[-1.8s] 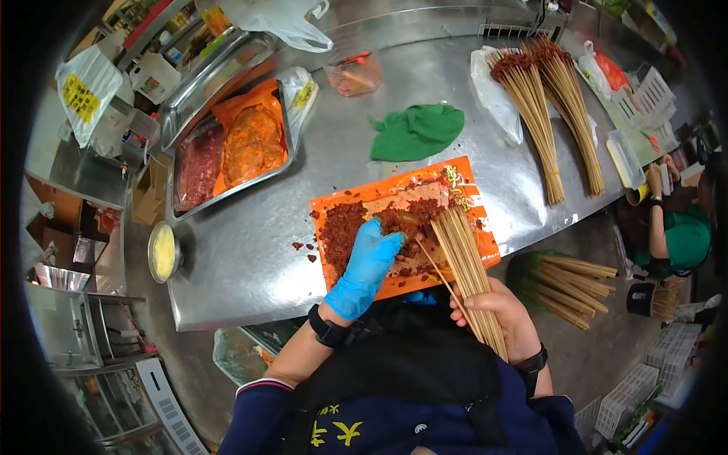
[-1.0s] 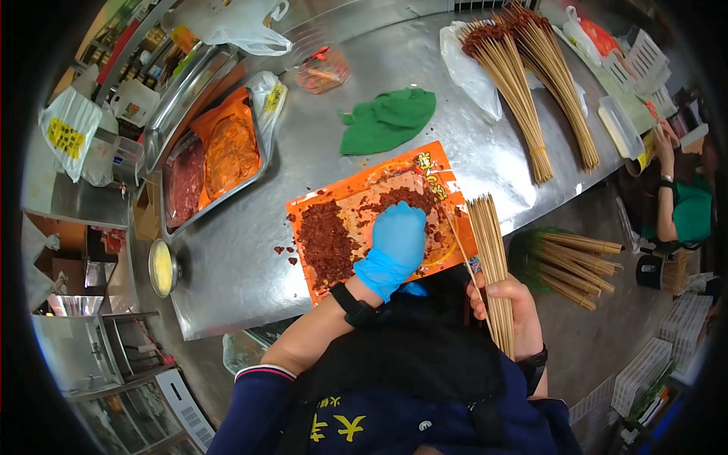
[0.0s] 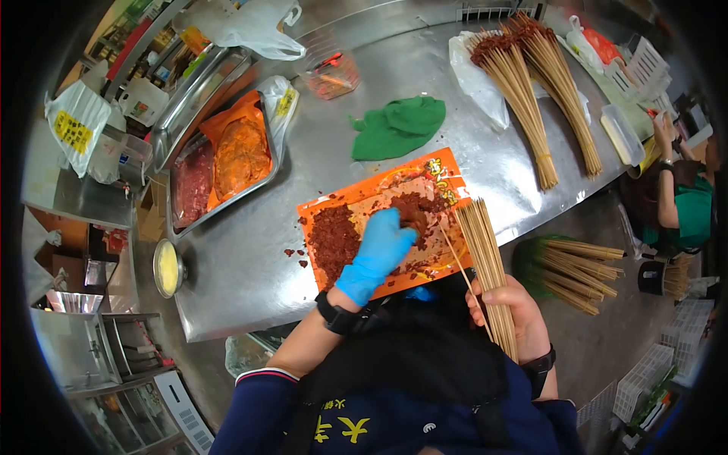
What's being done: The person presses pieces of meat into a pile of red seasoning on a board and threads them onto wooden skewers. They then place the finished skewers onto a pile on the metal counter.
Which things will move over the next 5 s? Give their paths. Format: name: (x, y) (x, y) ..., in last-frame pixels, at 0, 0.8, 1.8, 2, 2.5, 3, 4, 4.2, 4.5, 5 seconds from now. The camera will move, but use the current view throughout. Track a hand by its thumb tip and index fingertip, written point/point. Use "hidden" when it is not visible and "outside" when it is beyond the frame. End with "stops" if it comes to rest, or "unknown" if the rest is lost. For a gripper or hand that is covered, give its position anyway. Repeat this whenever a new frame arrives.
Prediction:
bundle of wooden skewers: (490, 278) (462, 275) (452, 279) (451, 275) (455, 281) (455, 281) (453, 276) stops
piece of seasoned meat: (416, 223) (385, 237) (385, 245) (391, 242) (388, 238) (390, 245) (393, 252) (384, 241) stops
left hand: (408, 230)/(412, 224) (373, 230)/(381, 210) (374, 232)/(385, 210) (378, 235)/(384, 214) (371, 233)/(383, 215) (372, 234)/(386, 209) (373, 233)/(389, 216) (366, 229)/(383, 214) (375, 232)/(387, 215) (372, 232)/(381, 213)
right hand: (488, 295)/(475, 286) (460, 303)/(448, 295) (453, 311)/(442, 302) (454, 309)/(446, 299) (456, 311)/(447, 302) (456, 312)/(445, 305) (455, 308)/(447, 301) stops

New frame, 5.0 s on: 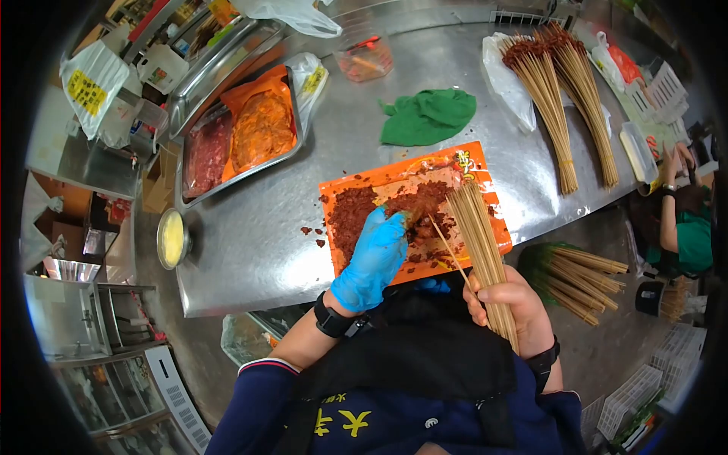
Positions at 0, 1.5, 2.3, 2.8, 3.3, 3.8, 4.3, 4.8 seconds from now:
piece of seasoned meat: (419, 223) (424, 220) (420, 219) (422, 220) (428, 228) (428, 214) (427, 229) (431, 235)
left hand: (404, 214)/(413, 197) (414, 230)/(420, 203) (412, 220)/(417, 196) (417, 229)/(424, 204) (427, 239)/(432, 215) (409, 210)/(414, 186) (411, 218)/(414, 194) (421, 225)/(430, 208)

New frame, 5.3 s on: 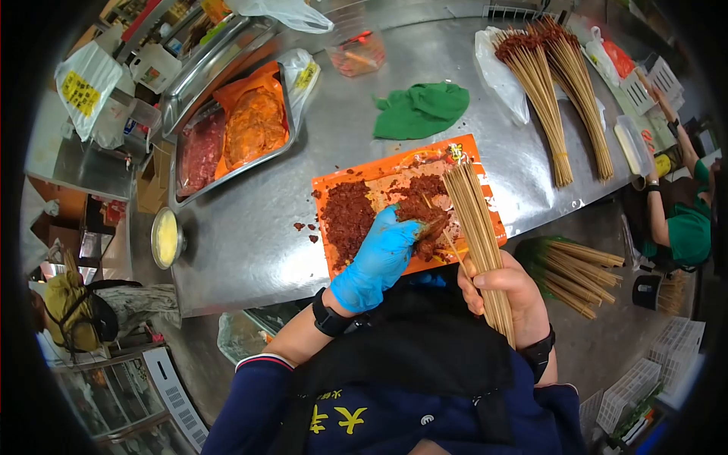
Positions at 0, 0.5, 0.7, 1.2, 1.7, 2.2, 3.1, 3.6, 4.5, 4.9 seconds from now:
bundle of wooden skewers: (485, 251) (503, 248) (514, 246) (512, 240) (508, 242) (482, 244) (514, 251) (476, 254) (490, 258) (487, 258)
piece of seasoned meat: hidden hidden hidden hidden (438, 185) (410, 199) (447, 186) (403, 203) (407, 211) (408, 214)
left hand: (419, 215)/(429, 200) (438, 224)/(447, 215) (423, 218)/(426, 211) (438, 194)/(439, 190) (429, 187)/(435, 178) (401, 195)/(410, 184) (443, 201)/(442, 189) (387, 195)/(398, 184) (422, 229)/(409, 220) (403, 216)/(391, 221)
right hand: (481, 281)/(472, 269) (506, 281)/(480, 256) (520, 267)/(492, 243) (515, 261)/(496, 242) (508, 265)/(487, 244) (481, 265)/(459, 243) (510, 269)/(495, 251) (468, 278)/(454, 258) (484, 278)/(469, 259) (481, 279)/(465, 256)

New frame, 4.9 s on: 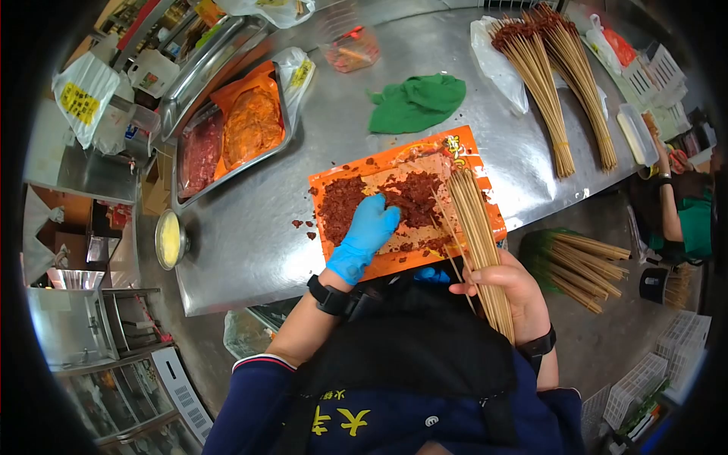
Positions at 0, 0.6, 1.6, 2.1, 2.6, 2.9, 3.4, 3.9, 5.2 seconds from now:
piece of seasoned meat: (405, 208) (404, 202) (407, 208) (404, 210) (401, 206) (409, 212) (415, 223) (424, 232) hidden
left hand: (399, 211)/(387, 216) (383, 189)/(394, 178) (405, 209)/(412, 184) (391, 192)/(405, 180) (382, 192)/(394, 177) (391, 197)/(406, 182) (404, 220)/(411, 200) (410, 214)/(415, 203) (388, 197)/(399, 188)
right hand: (477, 274)/(461, 250) (469, 279)/(453, 256) (465, 279)/(451, 259) (463, 282)/(450, 263) (464, 280)/(445, 248) (463, 283)/(446, 251) (463, 284)/(449, 259) (465, 278)/(458, 260) (473, 274)/(456, 250)

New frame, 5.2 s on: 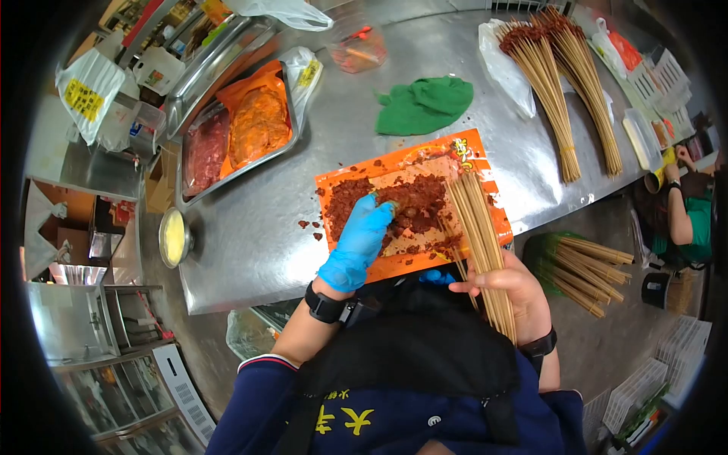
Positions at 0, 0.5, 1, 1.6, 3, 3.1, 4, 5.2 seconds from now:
bundle of wooden skewers: (486, 254) (473, 258) (470, 260) (470, 257) (473, 255) (473, 256) (476, 255) (495, 253)
piece of seasoned meat: (405, 209) (398, 202) (395, 201) (406, 207) (418, 224) (417, 222) (431, 235) hidden
left hand: (396, 200)/(407, 191) (379, 195)/(390, 176) (379, 192)/(391, 176) (399, 216)/(407, 188) (402, 215)/(411, 192) (403, 211)/(413, 191) (417, 226)/(428, 208) (414, 233)/(410, 224)
right hand: (480, 278)/(464, 253) (461, 289)/(458, 265) (458, 290)/(457, 270) (459, 286)/(455, 265) (460, 284)/(455, 263) (464, 286)/(457, 261) (463, 282)/(458, 259) (491, 273)/(478, 250)

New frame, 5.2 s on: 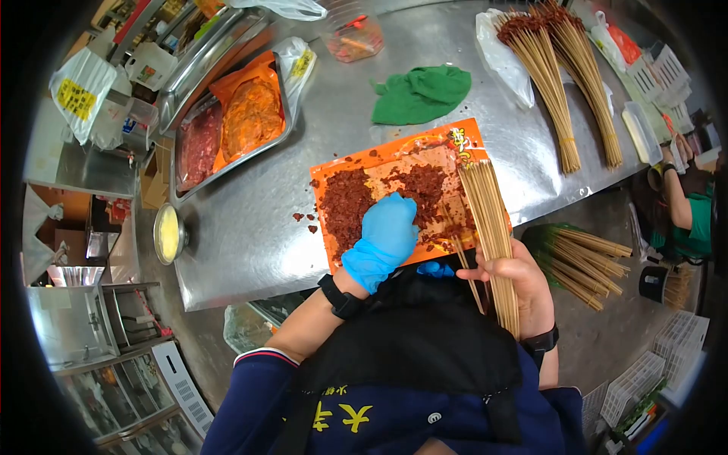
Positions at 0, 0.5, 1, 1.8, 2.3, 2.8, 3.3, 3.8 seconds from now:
bundle of wooden skewers: (495, 246) (484, 249) (475, 252) (472, 251) (471, 250) (470, 250) stops
left hand: (411, 224)/(407, 215) (402, 226)/(397, 217) (388, 194)/(396, 179) (384, 191)/(388, 174) (381, 190)/(386, 174) (403, 209)/(407, 191) (396, 203)/(396, 174) (384, 191)/(392, 175)
right hand: (491, 266)/(478, 242) (476, 272)/(466, 245) (468, 277)/(459, 257) (461, 276)/(456, 263) (459, 277)/(456, 264) stops

